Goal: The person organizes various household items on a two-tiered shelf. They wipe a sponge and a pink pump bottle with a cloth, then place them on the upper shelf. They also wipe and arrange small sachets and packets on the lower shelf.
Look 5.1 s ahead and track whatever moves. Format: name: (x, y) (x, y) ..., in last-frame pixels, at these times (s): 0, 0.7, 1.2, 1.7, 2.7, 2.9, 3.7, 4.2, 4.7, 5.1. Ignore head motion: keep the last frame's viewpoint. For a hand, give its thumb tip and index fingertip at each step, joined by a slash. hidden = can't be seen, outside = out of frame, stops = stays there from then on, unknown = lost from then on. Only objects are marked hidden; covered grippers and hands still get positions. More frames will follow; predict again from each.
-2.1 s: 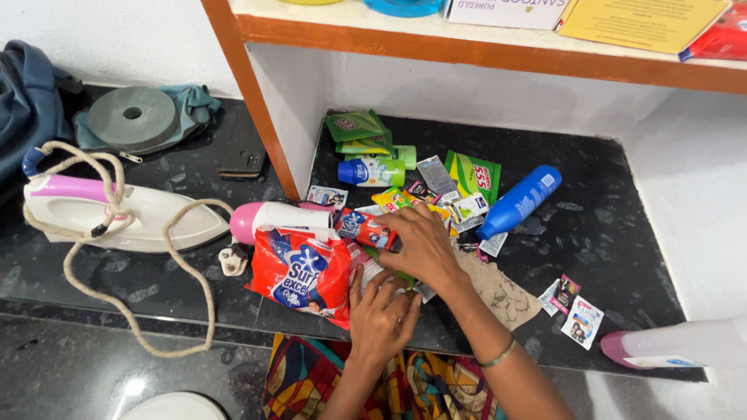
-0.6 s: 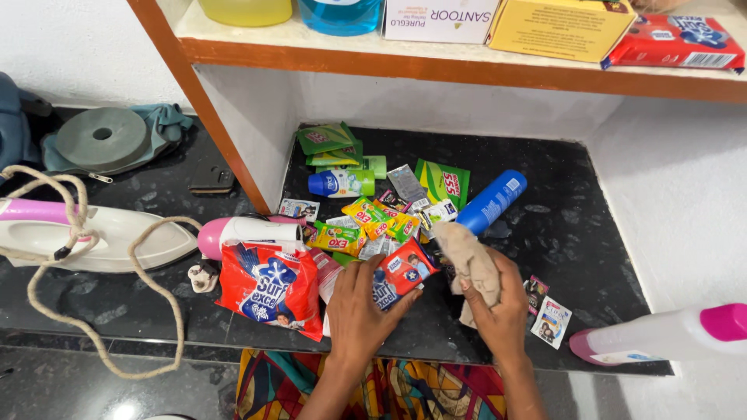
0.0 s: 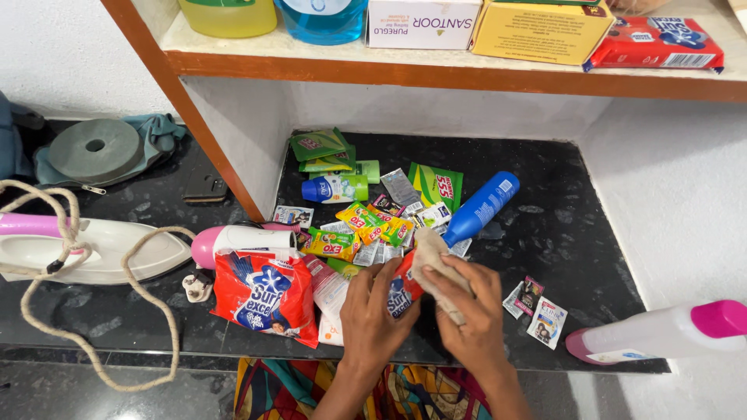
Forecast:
red Surf Excel detergent bar: (403, 288) (408, 290) (427, 289) (424, 281) (420, 265) (420, 269) (421, 277) (442, 287) (467, 282) (451, 289)
beige wiping cloth: (439, 271) (449, 288) (468, 279) (455, 282) (437, 300) (447, 297) (485, 292) (479, 308) (488, 315) (488, 315)
left hand: (413, 301)/(395, 258) (432, 313)/(405, 267) (436, 301)/(432, 286) (414, 286)/(428, 287) (398, 272)/(422, 278) (400, 271)/(421, 276) (432, 302)/(402, 254) (443, 313)/(434, 260) (454, 310)/(452, 259) (462, 316)/(425, 244)
right hand: (443, 302)/(426, 271) (455, 290)/(469, 253) (466, 280)/(495, 255) (451, 287)/(462, 263) (431, 302)/(433, 292) (444, 299)/(442, 287) (494, 296)/(489, 276) (472, 302)/(476, 268) (449, 319)/(444, 293) (505, 305)/(499, 278)

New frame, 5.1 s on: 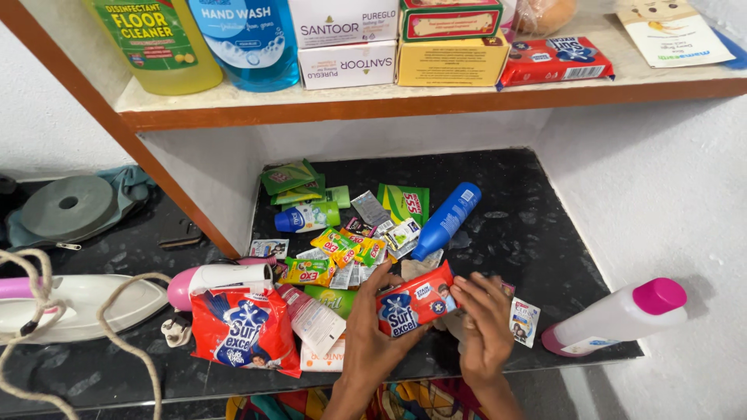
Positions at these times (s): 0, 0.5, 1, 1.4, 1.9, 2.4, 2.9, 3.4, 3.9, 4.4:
red Surf Excel detergent bar: (416, 301) (435, 297) (440, 286) (447, 275) (483, 225) (567, 144) (632, 18) (592, 17) (575, 13) (580, 13)
left hand: (429, 327)/(385, 260) (440, 325)/(396, 261) (406, 278)/(419, 280) (401, 262)/(420, 265) (441, 218)/(451, 211) (563, 196)/(498, 127) (616, 64)/outside (555, 60)/(523, 25) (543, 73)/(531, 83) (551, 74)/(532, 87)
right hand: (468, 311)/(459, 286) (461, 295)/(468, 270) (493, 284)/(479, 264) (497, 272)/(503, 248) (533, 246)/(541, 222) (610, 170)/(636, 150) (665, 53)/(703, 40) (612, 47)/(637, 34) (597, 50)/(614, 39) (600, 55)/(608, 43)

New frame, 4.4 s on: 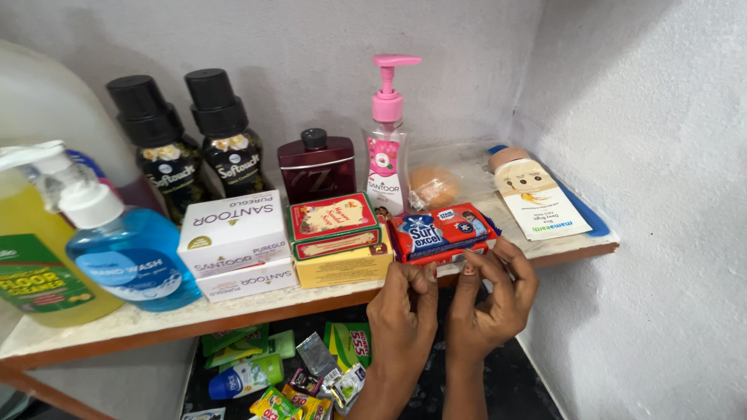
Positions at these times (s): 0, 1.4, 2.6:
red Surf Excel detergent bar: (442, 231) (426, 245) hidden
left hand: (433, 273)/(418, 288) outside outside
right hand: (468, 260)/(471, 252) outside outside

